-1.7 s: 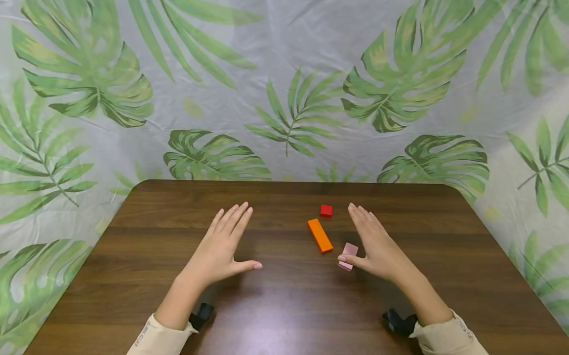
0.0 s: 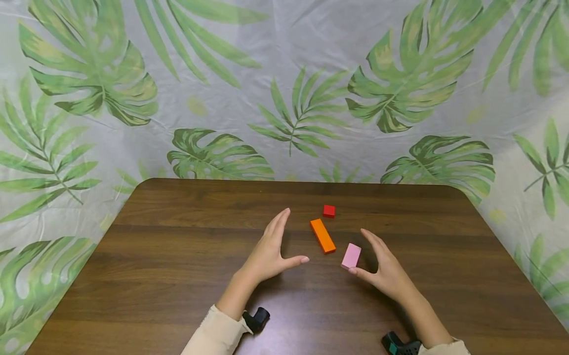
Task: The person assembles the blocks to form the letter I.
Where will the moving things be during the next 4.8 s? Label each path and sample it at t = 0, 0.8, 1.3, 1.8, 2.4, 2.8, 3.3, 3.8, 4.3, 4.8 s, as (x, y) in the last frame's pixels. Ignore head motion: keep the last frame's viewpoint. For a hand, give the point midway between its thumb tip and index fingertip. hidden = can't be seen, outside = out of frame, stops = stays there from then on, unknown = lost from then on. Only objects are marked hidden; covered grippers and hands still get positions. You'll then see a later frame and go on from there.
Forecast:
long orange block: (323, 236) (323, 236) (323, 236) (323, 236) (323, 236) (323, 238) (319, 237) (318, 238) (313, 240) (303, 242)
left hand: (303, 232) (319, 232) (321, 233) (323, 233) (323, 233) (323, 236) (321, 236) (319, 237) (314, 239) (304, 240)

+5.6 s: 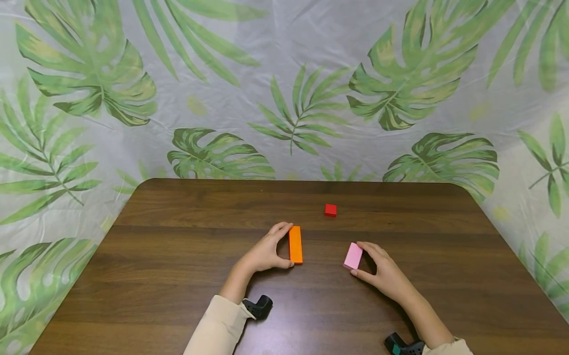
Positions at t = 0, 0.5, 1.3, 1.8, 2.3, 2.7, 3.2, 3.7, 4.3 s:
pink block: (353, 256) (353, 256) (353, 256) (353, 256) (346, 256) (341, 257) (329, 259) (316, 265) (305, 275)

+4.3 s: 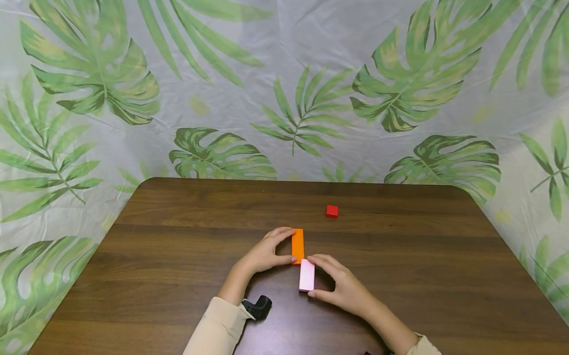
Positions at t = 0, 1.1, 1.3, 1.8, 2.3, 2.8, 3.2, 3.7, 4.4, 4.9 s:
right hand: (311, 274) (304, 286) (304, 286) (303, 283) stops

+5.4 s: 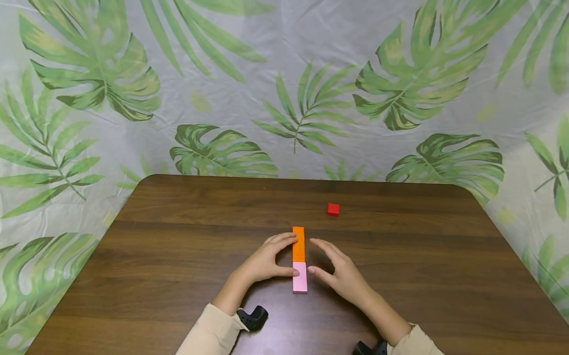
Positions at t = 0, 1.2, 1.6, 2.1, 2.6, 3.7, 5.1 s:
small red cube: (333, 210) (333, 210) (333, 210) (333, 210) (332, 210) (330, 211) (316, 210)
right hand: (313, 254) (333, 208) (338, 205) (339, 207) (337, 209) (335, 209) (321, 208)

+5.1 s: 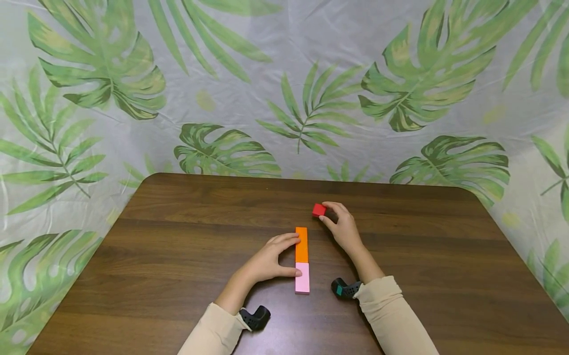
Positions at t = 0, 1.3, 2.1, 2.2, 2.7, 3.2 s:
small red cube: (319, 211) (304, 214) stops
right hand: (324, 209) (309, 213) (307, 215) (307, 215) (308, 212) (312, 206)

